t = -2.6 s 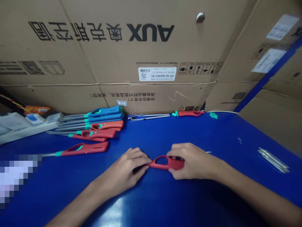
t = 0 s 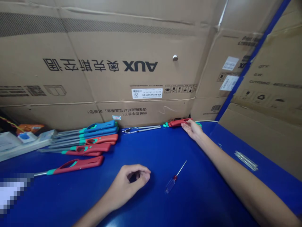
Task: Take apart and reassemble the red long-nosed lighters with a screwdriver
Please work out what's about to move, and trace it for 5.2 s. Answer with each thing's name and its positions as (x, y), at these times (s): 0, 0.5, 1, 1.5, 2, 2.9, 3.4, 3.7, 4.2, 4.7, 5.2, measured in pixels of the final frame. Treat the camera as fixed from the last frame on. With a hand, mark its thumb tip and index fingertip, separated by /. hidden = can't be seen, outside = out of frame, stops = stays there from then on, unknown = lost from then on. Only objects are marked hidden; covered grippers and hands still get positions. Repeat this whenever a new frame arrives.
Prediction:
purple-handled screwdriver: (174, 180) (174, 180) (174, 180) (174, 180) (173, 148) (172, 150) (170, 151) (169, 156) (171, 156) (168, 151) (170, 153)
red long-nosed lighter: (75, 165) (75, 165) (75, 165) (83, 164) (158, 177) (148, 177) (148, 178) (148, 178) (148, 178) (163, 174) (163, 176)
metal nozzle tube with wires: (40, 174) (40, 174) (40, 174) (81, 166) (119, 159) (100, 180) (100, 180) (101, 180) (100, 179) (122, 174) (123, 174)
left hand: (151, 175)/(151, 177) (151, 176)/(151, 181) (150, 177)/(150, 184) (85, 165)/(87, 163) (146, 182)/(151, 173) (148, 183)/(146, 176) (148, 183)/(147, 176) (148, 183)/(147, 176) (150, 185)/(148, 174) (173, 167)/(169, 167) (177, 169)/(171, 170)

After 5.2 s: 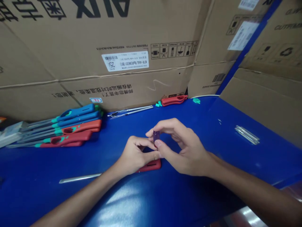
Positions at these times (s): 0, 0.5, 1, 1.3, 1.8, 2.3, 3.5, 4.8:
purple-handled screwdriver: (157, 139) (157, 141) (156, 143) (148, 141) (154, 144) (155, 141) (151, 148) (151, 142)
metal nozzle tube with wires: (80, 178) (77, 181) (79, 178) (78, 178) (78, 179) (77, 170) (80, 171) (80, 170)
left hand: (167, 155)/(161, 155) (166, 156)/(163, 156) (164, 154)/(162, 152) (163, 153)/(151, 155) (160, 158)/(152, 156) (152, 161)/(154, 160) (154, 166)/(155, 162) (153, 167)/(154, 161)
right hand: (158, 144)/(155, 135) (157, 148)/(157, 134) (161, 147)/(148, 133) (152, 151)/(148, 134) (157, 153)/(151, 145) (155, 152)/(148, 144) (150, 158)/(150, 156) (150, 157)/(149, 156)

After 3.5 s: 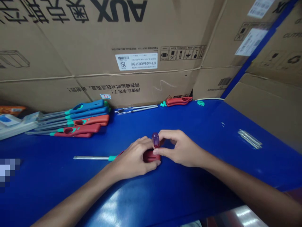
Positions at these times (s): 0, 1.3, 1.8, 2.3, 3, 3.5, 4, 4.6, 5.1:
purple-handled screwdriver: (156, 142) (157, 137) (155, 137) (157, 140) (166, 120) (169, 126) (162, 147) (227, 115) (210, 106)
red long-nosed lighter: (149, 156) (151, 158) (151, 158) (151, 157) (122, 156) (121, 157) (148, 160) (136, 157) (144, 157)
metal nozzle tube with wires: (91, 158) (91, 157) (91, 158) (91, 158) (91, 157) (89, 157) (91, 156) (82, 155) (84, 165)
left hand: (156, 160)/(158, 157) (156, 161)/(157, 156) (156, 162)/(155, 159) (156, 160)/(158, 156) (158, 154)/(155, 157) (162, 152)/(156, 157) (155, 139)/(153, 150) (137, 164)/(141, 144) (145, 166)/(145, 152)
right hand: (154, 152)/(155, 149) (155, 150)/(153, 149) (156, 150)/(153, 145) (155, 152)/(156, 144) (164, 135)/(160, 127) (169, 134)/(168, 138) (159, 148)/(157, 149) (224, 121)/(229, 122) (201, 112)/(209, 118)

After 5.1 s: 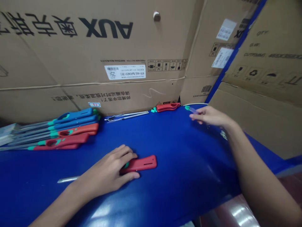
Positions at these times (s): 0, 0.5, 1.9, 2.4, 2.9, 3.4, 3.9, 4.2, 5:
purple-handled screwdriver: (194, 112) (142, 153) (193, 192) (205, 201) (214, 160) (210, 152) (147, 149) (145, 155) (147, 173)
red long-nosed lighter: (134, 165) (136, 160) (184, 177) (193, 186) (207, 164) (206, 158) (148, 156) (140, 158) (139, 162)
green nozzle collar: hidden hidden hidden hidden (130, 156) (152, 111) stops
metal nozzle tube with wires: (68, 180) (77, 175) (156, 179) (162, 186) (173, 153) (177, 146) (100, 165) (92, 165) (88, 169)
left hand: (135, 175)/(136, 160) (136, 169)/(136, 154) (136, 183)/(131, 188) (139, 191)/(136, 194) (131, 156)/(130, 159) (151, 107)/(150, 106) (142, 161)/(142, 159) (133, 161)/(133, 163) (131, 166)/(131, 169)
right hand: (187, 118)/(194, 123) (147, 167)/(151, 155) (202, 174)/(192, 179) (214, 182)/(196, 186) (211, 170)/(205, 159) (209, 161)/(205, 157) (152, 163)/(157, 154) (143, 161)/(146, 160) (141, 171)/(147, 166)

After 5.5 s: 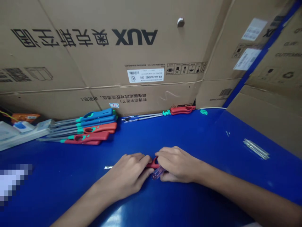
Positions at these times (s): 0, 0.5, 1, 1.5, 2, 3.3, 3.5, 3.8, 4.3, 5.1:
purple-handled screwdriver: (158, 172) (163, 171) (160, 163) (169, 147) (171, 142) (165, 149) (163, 149) (163, 148) (163, 161) (197, 132)
red long-nosed lighter: (154, 163) (155, 168) (154, 158) (155, 154) (157, 151) (157, 155) (158, 155) (157, 153) (156, 154) (161, 155)
metal nozzle tube with wires: (109, 168) (110, 172) (128, 166) (144, 161) hidden (100, 173) (99, 173) (99, 173) (99, 174) (95, 177)
clear fuel tube: hidden hidden hidden hidden (169, 160) (162, 163) (161, 163) (162, 164) (158, 163) (185, 136)
green lighter trigger: hidden hidden hidden (154, 155) (153, 154) hidden hidden hidden (147, 156) hidden
left hand: (150, 167)/(146, 170) (150, 173)/(148, 174) (151, 163)/(147, 168) (145, 154)/(141, 162) (144, 150)/(143, 151) (151, 159)/(152, 159) (151, 158)/(151, 157) (151, 157)/(150, 158) (152, 164)/(155, 163) (151, 163)/(153, 167)
right hand: (159, 172)/(161, 167) (161, 172)/(164, 172) (162, 165)/(158, 161) (168, 153)/(172, 153) (168, 147)/(174, 149) (165, 153)/(170, 156) (165, 153)/(169, 156) (165, 151)/(168, 155) (161, 166)/(172, 166) (187, 139)/(201, 142)

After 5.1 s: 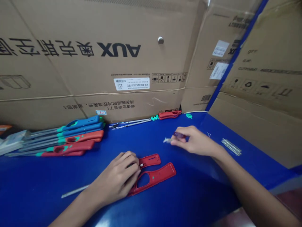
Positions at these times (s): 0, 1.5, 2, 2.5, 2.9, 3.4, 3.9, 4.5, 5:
purple-handled screwdriver: (180, 136) (145, 159) (145, 159) (148, 159) (163, 130) (159, 129) (194, 114) (184, 114) (160, 138)
red long-nosed lighter: (148, 161) (137, 169) (138, 168) (138, 169) (147, 161) stops
metal nozzle tube with wires: (75, 191) (131, 162) (82, 185) (83, 185) (132, 156) (132, 161) (132, 160) (132, 159) (118, 142)
clear fuel tube: (168, 141) (229, 147) stops
green lighter trigger: hidden (137, 167) (135, 168) (134, 165) (145, 145) (142, 149) (188, 117) stops
left hand: (138, 170)/(140, 174) (128, 165)/(130, 167) (137, 169)/(138, 167) (135, 166)/(138, 164) (134, 164)/(135, 150) (133, 162)/(136, 161) (133, 162)/(135, 160) (133, 161)/(135, 158) (118, 146)/(119, 143)
right hand: (171, 143)/(183, 145) (148, 167)/(151, 165) (149, 163)/(151, 165) (143, 166)/(148, 166) (150, 143)/(163, 138) (147, 139)/(162, 135) (188, 115)/(190, 114) (177, 117)/(185, 120) (152, 150)/(165, 144)

